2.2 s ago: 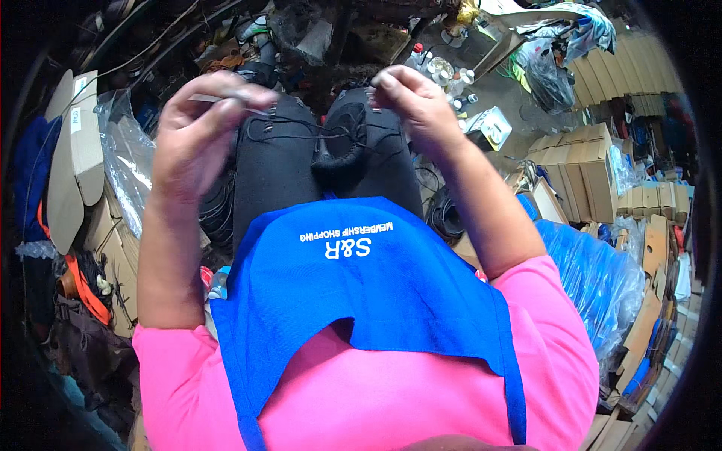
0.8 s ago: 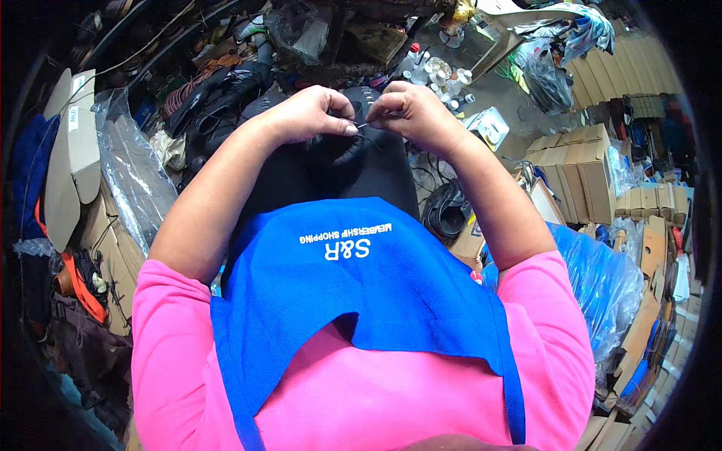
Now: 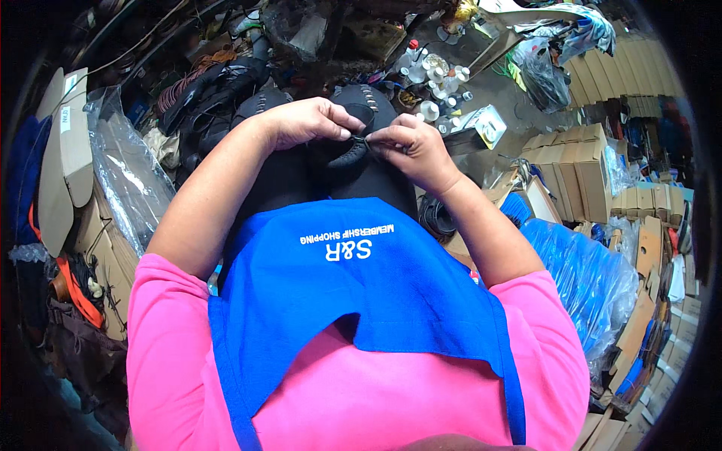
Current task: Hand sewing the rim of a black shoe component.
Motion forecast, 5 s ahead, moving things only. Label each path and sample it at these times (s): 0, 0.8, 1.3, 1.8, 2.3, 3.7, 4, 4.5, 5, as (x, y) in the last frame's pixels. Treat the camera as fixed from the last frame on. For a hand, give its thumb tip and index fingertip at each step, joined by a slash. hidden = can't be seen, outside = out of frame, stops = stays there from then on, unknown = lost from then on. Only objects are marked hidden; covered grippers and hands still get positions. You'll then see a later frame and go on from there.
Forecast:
metal sewing needle: hidden hidden hidden (354, 129) (354, 129) hidden (370, 156) (373, 139) (368, 138)
black thread: (371, 153) (368, 149) (371, 143) (354, 127) (356, 136) (363, 139) (367, 144) (374, 152) (375, 151)
left hand: (349, 139)/(362, 131) (347, 131)/(350, 119) (305, 143)/(301, 132) (330, 130)/(328, 126) (248, 82)/(245, 109) (329, 121)/(328, 109) (361, 136)/(356, 125) (354, 132)/(363, 127) (354, 133)/(362, 130)
right hand: (378, 151)/(373, 142) (376, 141)/(374, 135) (398, 133)/(406, 140) (445, 167)/(449, 170) (440, 176)/(451, 188) (359, 109)/(376, 106) (378, 162)/(401, 163) (399, 153)/(386, 140) (389, 148)/(380, 138)

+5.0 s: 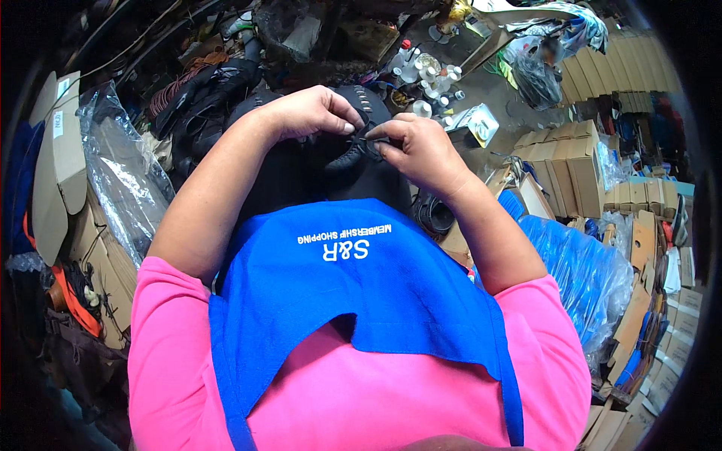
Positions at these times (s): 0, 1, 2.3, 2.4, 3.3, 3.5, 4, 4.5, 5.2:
metal sewing needle: (363, 139) (369, 137) (361, 139) (360, 139) (368, 140) (367, 139) (353, 139) (339, 140) hidden
metal sewing needle: hidden hidden (347, 137) (346, 137) (346, 138) (344, 139) (361, 134) (378, 130) (385, 130)
left hand: (349, 134)/(357, 131) (352, 138)/(363, 131) (329, 144)/(336, 133) (327, 145)/(335, 134) (325, 143)/(339, 130) (334, 147)/(340, 132) (343, 142)/(346, 133) (326, 145)/(325, 136) (335, 141)/(340, 133)
right hand: (385, 148)/(375, 139) (388, 144)/(372, 137) (386, 151)/(369, 138) (384, 148)/(367, 138) (385, 151)/(370, 134) (378, 149)/(364, 134) (367, 147)/(367, 143) (375, 141)/(371, 134) (434, 92)/(431, 82)

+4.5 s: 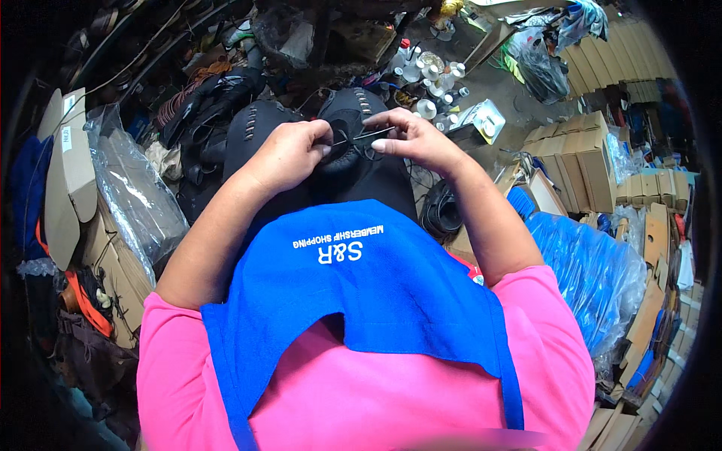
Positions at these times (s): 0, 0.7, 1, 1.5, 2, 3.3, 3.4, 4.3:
black shoe component: (341, 150) (345, 146) (341, 146) (311, 151) (345, 141) (346, 145) (342, 145) (304, 164)
metal sewing needle: (376, 132) (383, 131) hidden hidden hidden (386, 83) (361, 81) hidden
black thread: (364, 150) (369, 147) (360, 145) (343, 133) (355, 137) (374, 126) (373, 131) (345, 146)
left hand: (325, 149)/(324, 140) (333, 145)/(338, 136) (329, 146)/(332, 138) (277, 156)/(285, 150) (325, 144)/(331, 137) (328, 151)/(334, 145) (329, 151)/(330, 146) (254, 149)/(267, 155)
right hand: (373, 143)/(369, 136) (433, 91)/(430, 81) (385, 135)/(383, 130) (412, 130)/(405, 127) (387, 134)/(386, 127) (441, 60)/(427, 63) (374, 76)/(366, 85) (395, 60)/(347, 64)

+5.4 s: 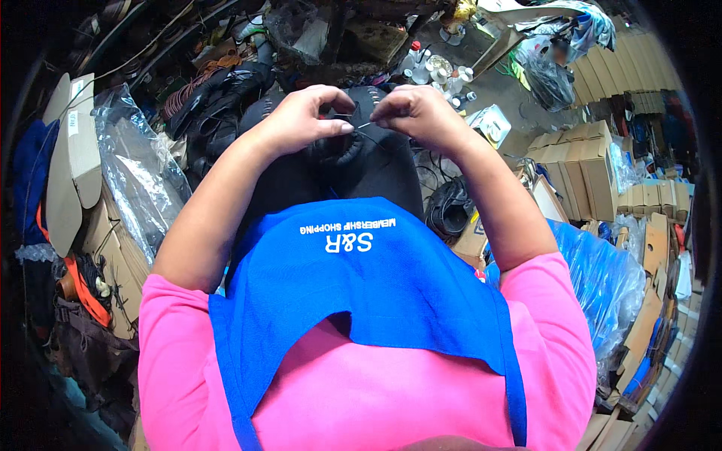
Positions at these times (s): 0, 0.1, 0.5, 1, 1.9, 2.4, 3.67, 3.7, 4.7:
metal sewing needle: (342, 115) hidden hidden hidden hidden (385, 139) (354, 132) (353, 133) (368, 137)
black thread: (373, 139) (374, 140) (376, 146) (374, 143) (370, 136) (324, 129) (374, 147) (373, 147) (373, 155)
left hand: (347, 129)/(348, 109) (351, 131)/(350, 115) (357, 134)/(362, 130) (352, 143)/(369, 135) (301, 173)/(294, 156) (246, 65)/(236, 99) (336, 146)/(338, 132) (334, 133)/(335, 123) (351, 130)/(361, 125)
right hand: (386, 124)/(376, 116) (383, 121)/(376, 116) (383, 139)/(379, 132) (391, 140)/(386, 139) (483, 104)/(468, 104) (464, 171)/(478, 179) (362, 128)/(377, 126) (360, 125)/(377, 119) (389, 146)/(378, 135)

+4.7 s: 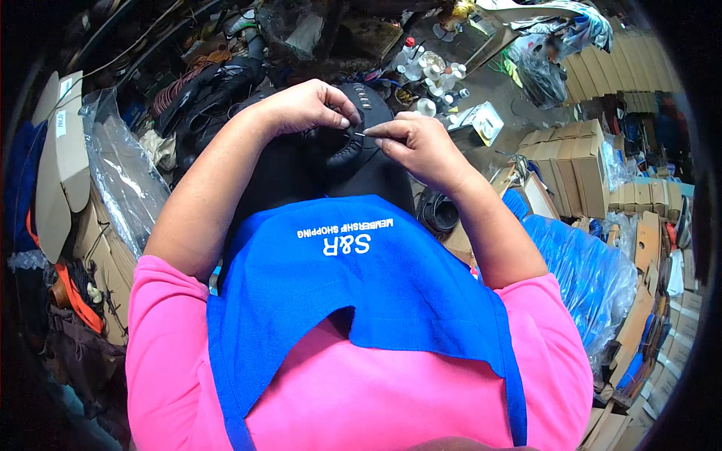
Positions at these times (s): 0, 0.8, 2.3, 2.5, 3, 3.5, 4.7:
left hand: (345, 128)/(355, 123) (349, 131)/(359, 125) (318, 136)/(326, 124) (323, 138)/(333, 129) (327, 139)/(336, 130) (333, 138)/(344, 129) (332, 126)/(330, 121)

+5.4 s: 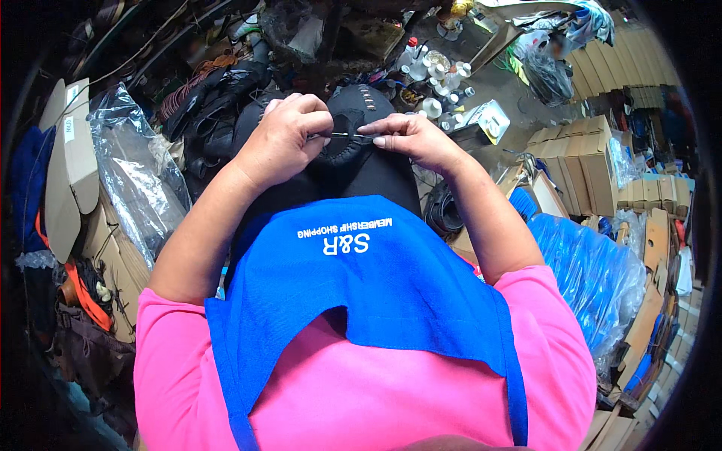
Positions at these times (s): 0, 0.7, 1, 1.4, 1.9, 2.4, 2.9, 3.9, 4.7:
metal sewing needle: (365, 136) (364, 138) (358, 138) (350, 138) (341, 138) hidden hidden hidden hidden
metal sewing needle: (338, 134) (338, 134) (350, 133) (363, 132) (380, 132) (382, 129) hidden hidden (366, 133)
black thread: (361, 143) (350, 130) (356, 136) (358, 139) (361, 144) (376, 108) (345, 137) (320, 134) (372, 146)
left hand: (321, 141)/(322, 133) (323, 139)/(330, 129) (333, 143)/(337, 130) (348, 143)/(349, 130) (328, 143)/(328, 135) (333, 141)/(335, 134) (262, 150)/(267, 143) (110, 179)/(106, 171) (351, 136)/(350, 131)
right hand: (375, 145)/(361, 133) (375, 147)/(361, 133) (372, 145)/(358, 131) (365, 142)/(366, 138) (376, 145)/(376, 137) (402, 111)/(402, 100) (408, 135)/(401, 132) (519, 179)/(516, 172) (376, 137)/(368, 129)

